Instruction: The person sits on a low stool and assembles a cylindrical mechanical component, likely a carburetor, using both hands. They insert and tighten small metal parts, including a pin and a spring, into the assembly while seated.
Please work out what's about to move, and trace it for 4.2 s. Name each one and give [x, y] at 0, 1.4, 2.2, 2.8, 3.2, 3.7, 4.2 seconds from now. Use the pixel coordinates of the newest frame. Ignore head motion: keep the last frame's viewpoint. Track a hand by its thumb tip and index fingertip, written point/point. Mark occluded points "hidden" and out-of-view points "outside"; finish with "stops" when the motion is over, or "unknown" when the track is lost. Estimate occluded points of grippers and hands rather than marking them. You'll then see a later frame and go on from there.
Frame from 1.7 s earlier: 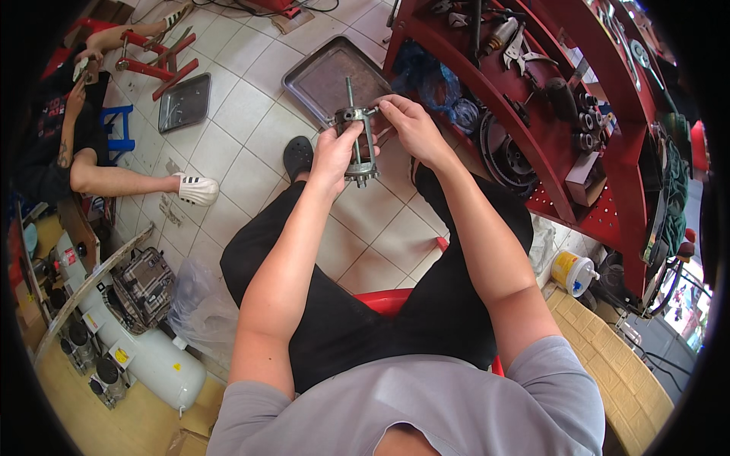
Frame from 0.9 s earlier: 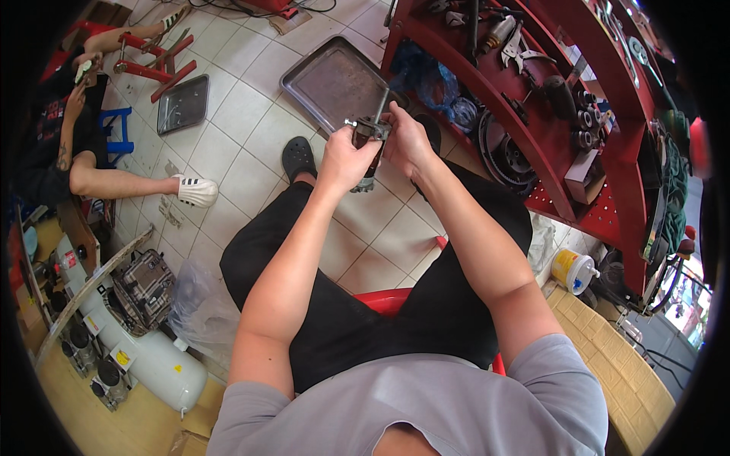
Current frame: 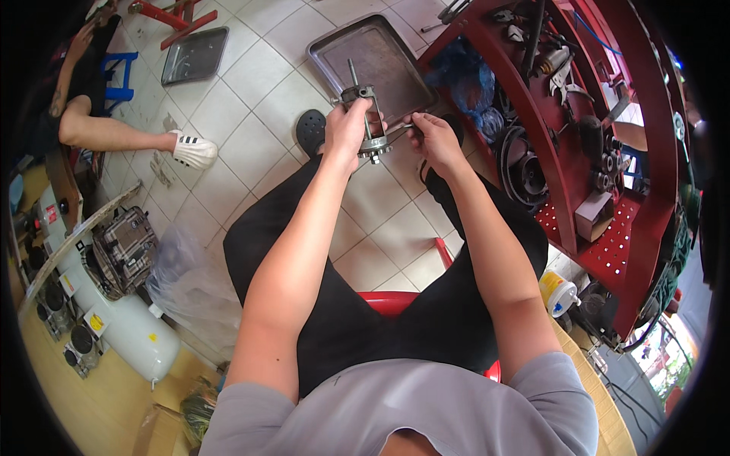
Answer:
cylindrical metal assembly with threaded rod: [366, 123] [306, 79] [368, 193] [360, 171] [357, 168] stops
small silver bolt: [408, 119] [432, 90] [391, 153] [416, 134] [414, 132] [408, 137] [393, 148]
small silver bolt: [335, 101] [266, 80] hidden hidden hidden hidden hidden
L-shaped metal socket wrench: [395, 129] [381, 134] [393, 156] [403, 174] [400, 175] stops
left hand: [365, 97]/[371, 103] [322, 54]/[318, 60] [384, 179]/[377, 163] [374, 156]/[365, 144] [370, 153]/[362, 139] [368, 150]/[361, 137] [377, 151]/[368, 136]
right hand: [414, 116]/[404, 123] [440, 96]/[434, 91] [404, 159]/[404, 159] [417, 144]/[417, 146] [420, 142]/[421, 143] [416, 148]/[419, 151] [403, 158]/[407, 157]

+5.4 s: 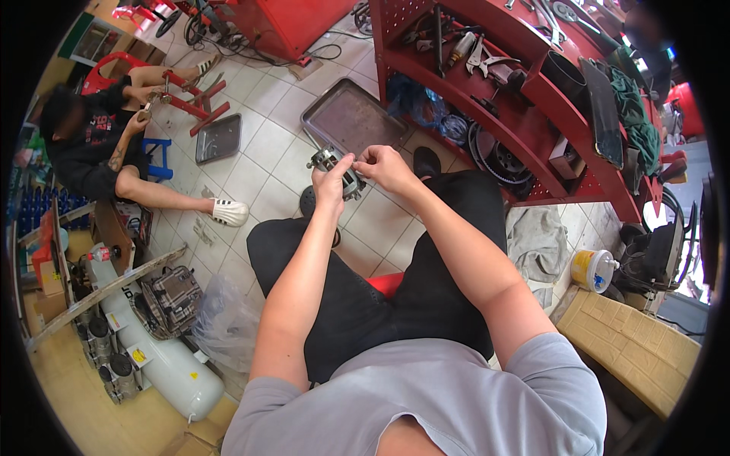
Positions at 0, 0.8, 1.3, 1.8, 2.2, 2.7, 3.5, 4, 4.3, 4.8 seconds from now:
cylindrical metal assembly with threaded rod: [338, 173] [340, 171] [338, 171] [335, 169] [345, 166] [342, 160] [373, 126] [360, 112] [360, 116] [377, 126]
small silver bolt: [355, 163] [355, 157] [352, 161] [352, 160] [360, 156] [369, 162] [377, 167] hidden hidden hidden
small silver bolt: [310, 165] [312, 164] [309, 166] [306, 165] [322, 157] [339, 146] [361, 131] [351, 117] [348, 122] [359, 118]
left hand: [349, 155]/[343, 156] [350, 155]/[348, 152] [348, 154]/[344, 154] [345, 153]/[340, 153] [363, 162]/[355, 157] [355, 145]/[350, 147] [378, 121]/[377, 136] [363, 109]/[359, 121] [361, 112]/[360, 117] [378, 133]/[375, 134]
right hand: [355, 167]/[364, 168] [357, 159]/[363, 167] [356, 159]/[363, 162] [353, 161]/[359, 163] [366, 153]/[361, 157] [374, 143]/[370, 151] [378, 166]/[378, 164] [374, 171]/[371, 170] [374, 134]/[375, 137] [370, 112]/[367, 121]

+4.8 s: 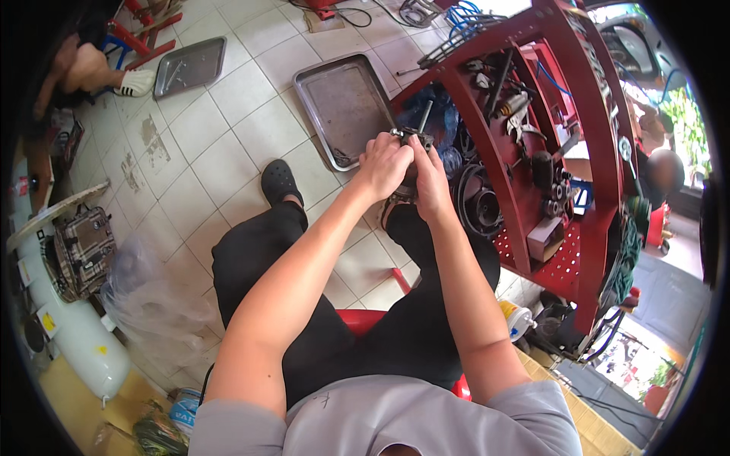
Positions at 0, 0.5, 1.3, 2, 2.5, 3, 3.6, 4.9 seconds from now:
cylindrical metal assembly with threaded rod: [413, 154] [401, 157] [394, 158] [394, 158] [394, 157] [391, 157] [390, 154] [392, 144]
small silver bolt: [396, 132] [381, 126] [370, 129] [370, 131] [368, 129] [366, 130] [371, 129] [358, 126]
L-shaped metal socket wrench: hidden hidden [362, 162] [365, 164] [365, 161] [362, 163] [368, 162] [361, 141]
left hand: [409, 161]/[403, 159] [380, 136]/[379, 119] [369, 129]/[360, 132] [370, 126]/[364, 136] [365, 120]/[361, 135] [365, 124]/[361, 135] [368, 115]/[364, 136] [358, 116]/[360, 127]
right hand: [417, 137]/[403, 140] [412, 121]/[390, 138] [385, 152]/[384, 143] [386, 155]/[389, 141] [385, 155]/[389, 141] [384, 156]/[388, 140] [385, 158]/[392, 137] [390, 156]/[401, 129]

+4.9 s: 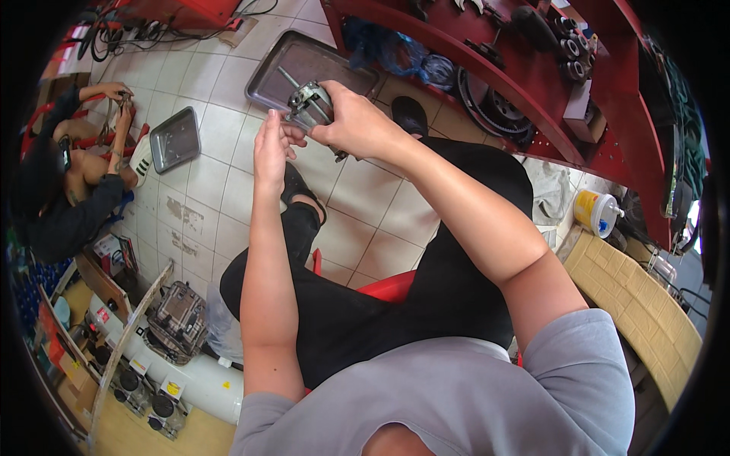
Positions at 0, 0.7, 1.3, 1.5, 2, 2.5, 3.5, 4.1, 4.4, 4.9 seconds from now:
cylindrical metal assembly with threaded rod: [318, 114] [318, 114] [317, 113] [318, 111] [317, 114] [319, 112] [330, 119] [335, 118] stops
L-shaped metal socket wrench: [299, 127] [302, 130] hidden hidden hidden hidden [315, 138] stops
left hand: [276, 111]/[291, 115] [275, 113]/[292, 119] [275, 113]/[293, 117] [271, 108]/[293, 115] [275, 113]/[294, 120] [270, 107]/[295, 117] [277, 112]/[295, 117] [281, 109]/[298, 124] [282, 111]/[296, 129] [290, 112]/[300, 123]
right hand: [318, 129]/[323, 91] [316, 131]/[322, 92] [315, 130]/[323, 90] [316, 128]/[322, 89] [314, 133]/[324, 97] [318, 130]/[324, 93] [315, 111]/[330, 116] [317, 108]/[335, 116] [314, 110]/[332, 116] [321, 106]/[334, 111]

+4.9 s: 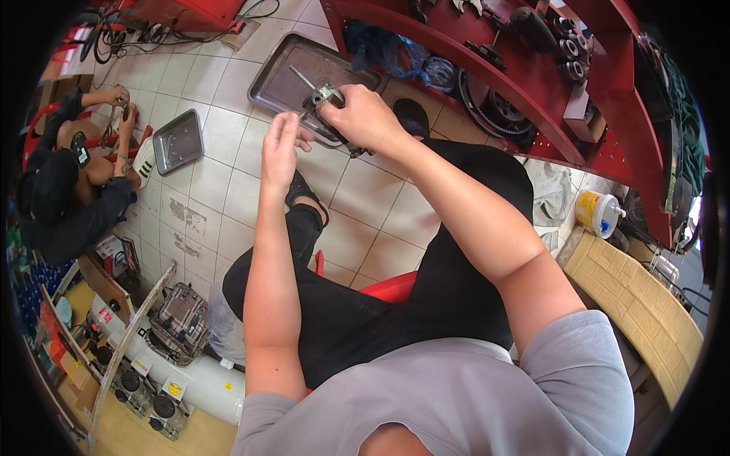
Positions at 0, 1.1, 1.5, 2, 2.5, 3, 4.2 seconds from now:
left hand: [294, 113]/[303, 125] [287, 114]/[300, 122] [282, 115]/[297, 122] [281, 111]/[297, 123] [280, 114]/[295, 119] [278, 114]/[296, 121] [298, 115]/[303, 113]

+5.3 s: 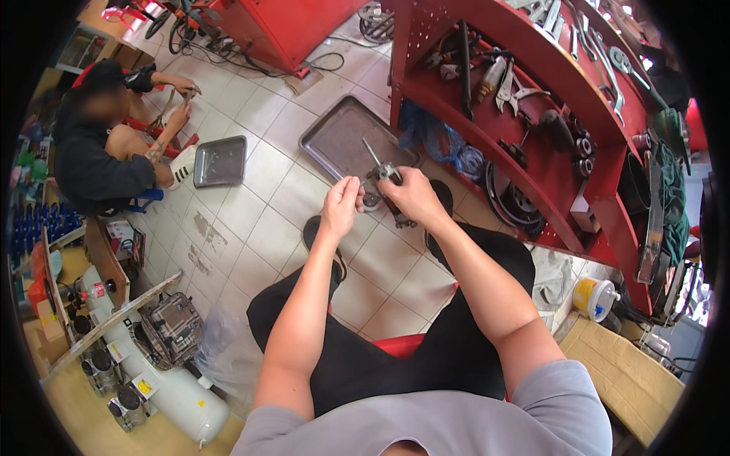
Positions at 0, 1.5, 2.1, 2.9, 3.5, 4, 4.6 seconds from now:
cylindrical metal assembly with threaded rod: [392, 193] [412, 191] [413, 170] [402, 185] [400, 186] [397, 190] [394, 190]
small silver bolt: [364, 181] hidden [376, 150] [380, 185] [370, 176] [374, 192] [370, 192]
L-shaped metal socket wrench: [370, 206] hidden hidden [355, 199] [366, 200] [363, 198] [372, 200]
left hand: [353, 176]/[360, 188] [361, 186]/[367, 190] [370, 158]/[375, 156] [381, 196]/[374, 190] [369, 194]/[361, 185] [363, 200]/[360, 191] [358, 199]/[356, 191]
right hand: [381, 182]/[393, 189] [402, 184]/[402, 184] [402, 163]/[404, 164] [387, 174]/[392, 173] [384, 184]/[389, 177] [379, 185]/[385, 182] [376, 190]/[385, 186]

